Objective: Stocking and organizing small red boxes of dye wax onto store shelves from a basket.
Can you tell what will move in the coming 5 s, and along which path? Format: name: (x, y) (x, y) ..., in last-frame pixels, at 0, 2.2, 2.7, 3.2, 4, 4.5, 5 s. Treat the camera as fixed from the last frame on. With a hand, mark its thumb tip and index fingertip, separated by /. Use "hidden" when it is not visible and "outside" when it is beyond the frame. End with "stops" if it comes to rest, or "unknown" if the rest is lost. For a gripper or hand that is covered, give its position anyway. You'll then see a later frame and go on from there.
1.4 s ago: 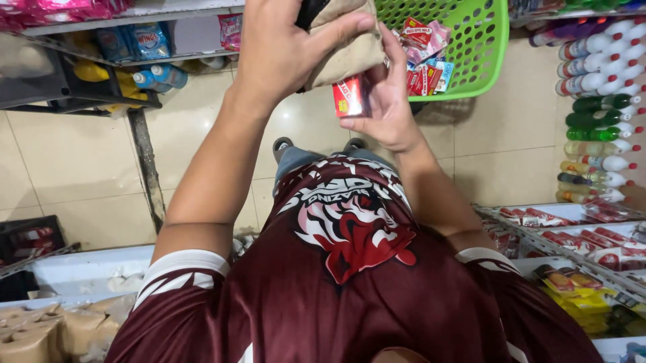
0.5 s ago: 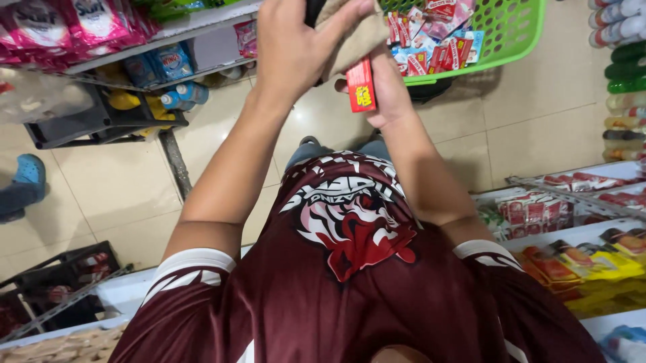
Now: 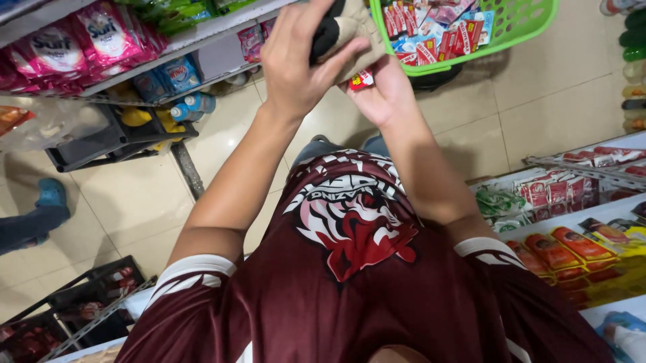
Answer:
beige and black folded cloth: (348, 35) hidden (354, 65) (297, 67) outside outside outside
red dye wax box: (361, 79) (358, 59) (353, 49) (346, 35) outside outside hidden
right hand: (369, 46)/(353, 39) (377, 40)/(354, 18) (384, 28)/(350, 32) (353, 62)/(355, 9) outside outside outside

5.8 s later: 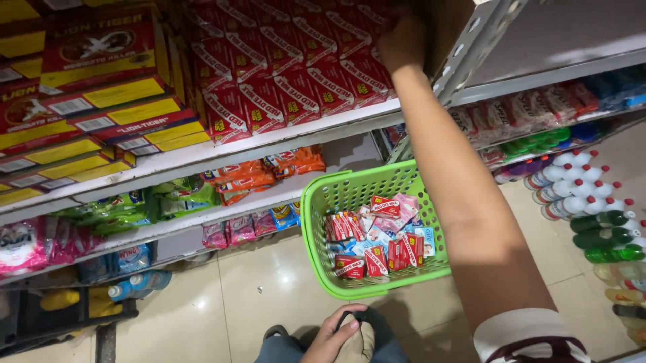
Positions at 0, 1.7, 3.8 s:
beige and black folded cloth: (355, 343) outside hidden
red dye wax box: (385, 207) (401, 208) outside
left hand: (355, 326)/(366, 312) (393, 361)/(397, 347) unknown
right hand: (391, 31)/(389, 18) (417, 196)/(412, 196) outside

